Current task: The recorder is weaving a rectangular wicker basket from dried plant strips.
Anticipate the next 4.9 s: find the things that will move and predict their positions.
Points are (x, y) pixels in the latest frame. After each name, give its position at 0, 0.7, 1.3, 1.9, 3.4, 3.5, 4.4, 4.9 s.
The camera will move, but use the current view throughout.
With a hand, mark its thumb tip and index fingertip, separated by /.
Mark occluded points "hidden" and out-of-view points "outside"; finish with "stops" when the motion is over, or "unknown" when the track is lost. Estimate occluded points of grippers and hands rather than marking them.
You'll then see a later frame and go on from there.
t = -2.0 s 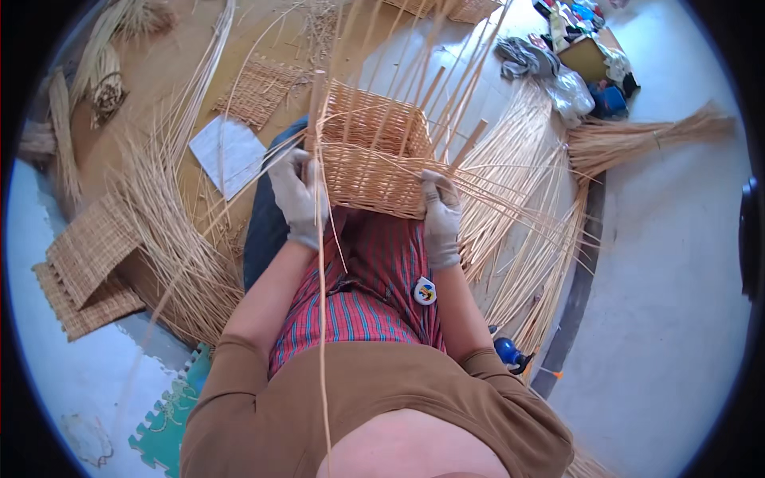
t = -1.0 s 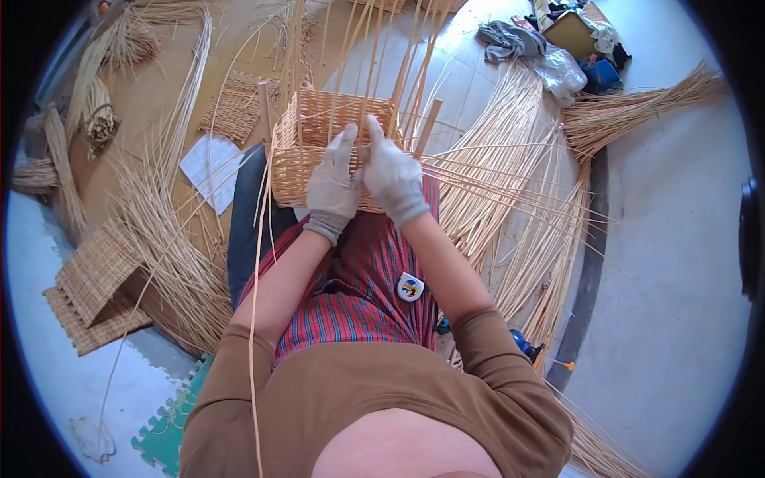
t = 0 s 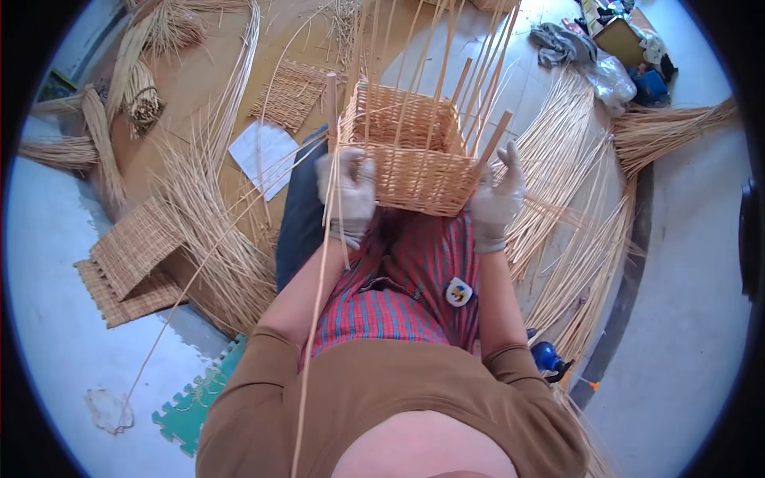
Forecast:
left hand: (374, 161)/(362, 152) (380, 185)/(382, 139) (426, 176)/(437, 136) (331, 161)/(318, 147) (391, 170)/(406, 138) (406, 173)/(420, 140) (343, 166)/(326, 139) (335, 164)/(324, 145)
right hand: (486, 165)/(502, 147) (411, 132)/(410, 109) (463, 118)/(475, 91) (311, 197)/(300, 172) (492, 146)/(490, 138) (491, 155)/(490, 147) (346, 83)/(364, 84) (371, 101)/(380, 73)

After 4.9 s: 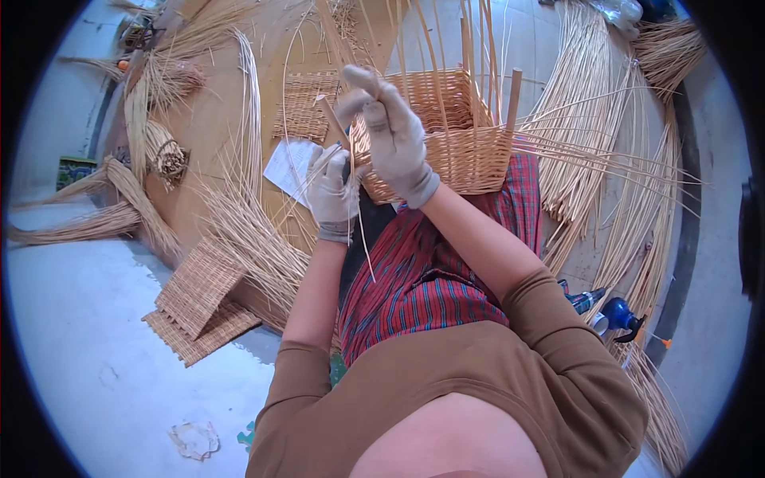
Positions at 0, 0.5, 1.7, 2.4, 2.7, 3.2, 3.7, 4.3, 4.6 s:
unfinished rectangular wicker basket: (433, 136) (421, 136) (421, 137) (407, 141) (409, 145) (416, 144) (410, 145) (402, 147) (414, 140)
left hand: (364, 170)/(347, 155) (404, 176)/(394, 136) (358, 150)/(347, 146) (367, 148)/(368, 124) (373, 137)/(362, 124) (438, 158)/(438, 121) (390, 146)/(369, 120) (401, 144)/(379, 134) (382, 148)/(354, 121)
right hand: (369, 106)/(369, 73) (446, 115)/(437, 105) (386, 216)/(370, 201) (432, 169)/(420, 160) (371, 87)/(368, 38) (444, 88)/(441, 62) (381, 198)/(372, 174) (412, 117)/(403, 76) (344, 203)/(333, 181)

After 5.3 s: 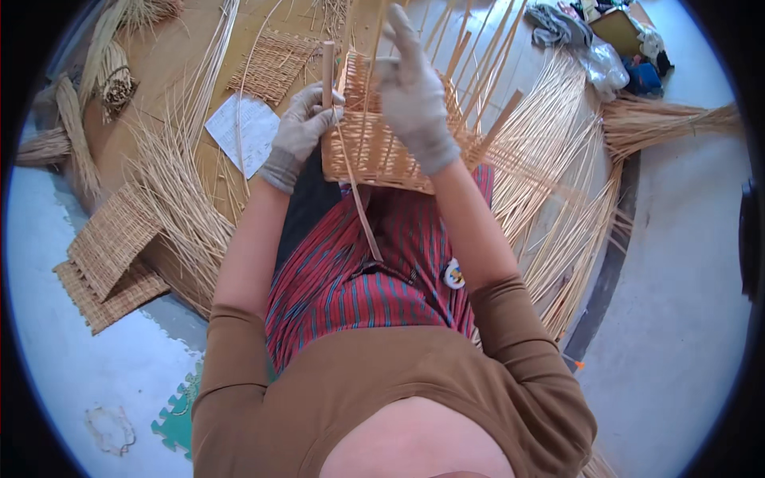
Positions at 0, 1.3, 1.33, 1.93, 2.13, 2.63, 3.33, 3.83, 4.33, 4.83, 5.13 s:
unfinished rectangular wicker basket: (388, 125) (395, 136) (410, 135) (406, 138) (396, 131) (408, 140) (387, 124) (398, 125) stops
small white tape measure: (454, 275) (454, 275) (454, 275) (454, 275) (454, 275) (454, 275) (452, 243) (448, 195) (538, 97) (542, 101) (471, 230)
left hand: (339, 112)/(338, 102) (354, 125)/(353, 82) (356, 126)/(358, 81) (421, 101)/(417, 90) (422, 88)/(411, 106) (278, 149)/(286, 139) (379, 105)/(370, 88) (447, 178)/(450, 167) (309, 37)/(310, 38) (304, 41)/(309, 34) (301, 81)/(312, 76)
right hand: (391, 70)/(393, 24) (405, 72)/(430, 51) (418, 79)/(447, 58) (461, 93)/(461, 74) (463, 97)/(474, 86) (496, 158)/(508, 141) (437, 227)/(438, 219) (431, 203)/(447, 153) (520, 86)/(525, 89) (518, 87)/(528, 90) (450, 229)/(457, 225)

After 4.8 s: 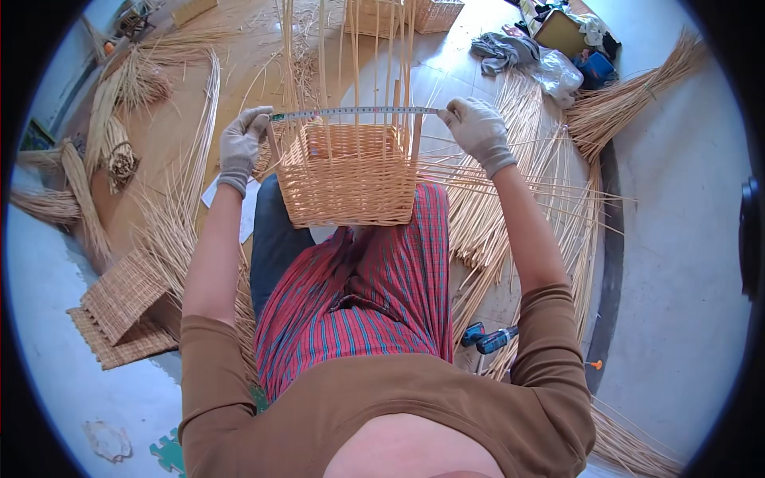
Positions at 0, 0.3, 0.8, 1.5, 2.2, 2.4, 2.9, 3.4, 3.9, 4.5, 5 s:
unfinished rectangular wicker basket: (347, 174) (349, 175) (359, 183) (379, 175) (385, 166) (361, 176) (352, 179) (343, 186) (341, 180) stops
small white tape measure: (455, 115) (422, 248) (419, 308) (419, 308) (419, 308) (419, 308) (419, 308) (419, 308) (416, 302) (427, 138) (438, 105)
left hand: (262, 117)/(266, 111) (263, 150)/(274, 146) (291, 181)/(294, 176) (432, 273)/(420, 269) (330, 153)/(335, 171) (286, 131)/(294, 149) (334, 149)/(328, 140) (365, 165)/(361, 170) (391, 251)/(393, 244) (322, 137)/(325, 139) (258, 122)/(257, 127)
right hand: (438, 112)/(451, 112) (406, 252)/(413, 248) (443, 110)/(435, 123) (486, 85)/(485, 96) (484, 89)/(482, 112) (434, 102)/(441, 121) (384, 129)/(388, 126) (386, 153)/(383, 166) (401, 311)/(402, 283) (399, 159)/(405, 92) (420, 111)/(430, 107)

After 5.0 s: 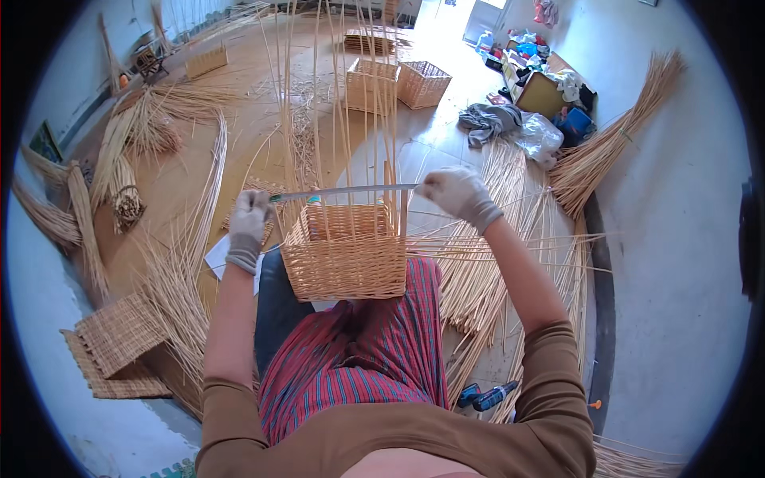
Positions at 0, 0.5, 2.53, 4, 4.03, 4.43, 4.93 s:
unfinished rectangular wicker basket: (344, 252) (344, 252) (356, 225) (365, 205) (362, 208) (350, 242) (354, 238)
small white tape measure: (432, 186) (439, 186) (412, 359) stops
left hand: (272, 193)/(271, 198) (268, 197)/(274, 191) (272, 204)/(265, 186) (305, 166)/(310, 171) (300, 170)/(304, 174) (283, 205)/(295, 202) (318, 277)/(313, 266)
right hand: (416, 192)/(425, 188) (427, 186)/(434, 183) (411, 151)/(414, 172) (436, 201)/(429, 203) (433, 205)/(427, 206) (418, 237)/(428, 233) (360, 252)/(361, 254)

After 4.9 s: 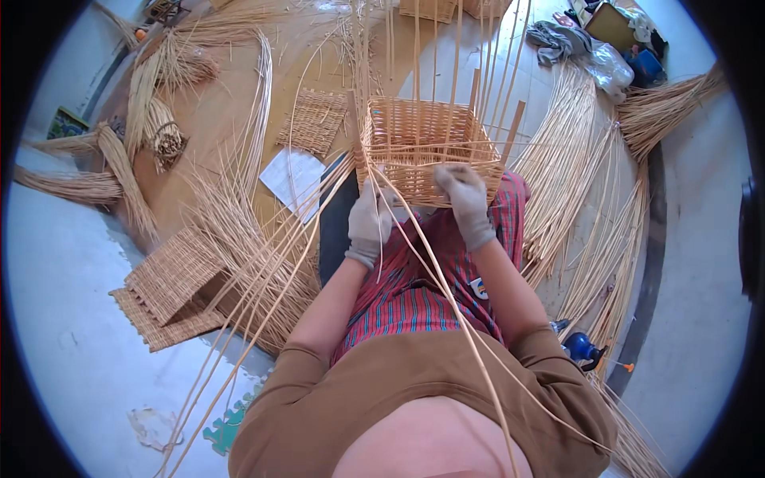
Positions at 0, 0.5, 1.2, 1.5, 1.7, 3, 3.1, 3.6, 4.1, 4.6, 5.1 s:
left hand: (389, 196)/(383, 183) (402, 156)/(405, 159) (445, 186)/(454, 144) (444, 177)/(461, 152) (398, 182)/(395, 176) (383, 167)/(370, 134) (392, 168)/(364, 130) (401, 161)/(369, 126) (385, 156)/(361, 130) (404, 186)/(397, 169) (433, 144)/(417, 120)
right hand: (437, 170)/(438, 171) (456, 123)/(467, 108) (472, 95)/(481, 57) (498, 199)/(491, 193) (382, 239)/(376, 216) (465, 158)/(460, 157) (462, 159)/(457, 156) (462, 163)/(463, 146) (385, 85)/(389, 52) (474, 150)/(481, 141) (508, 151)/(526, 135)

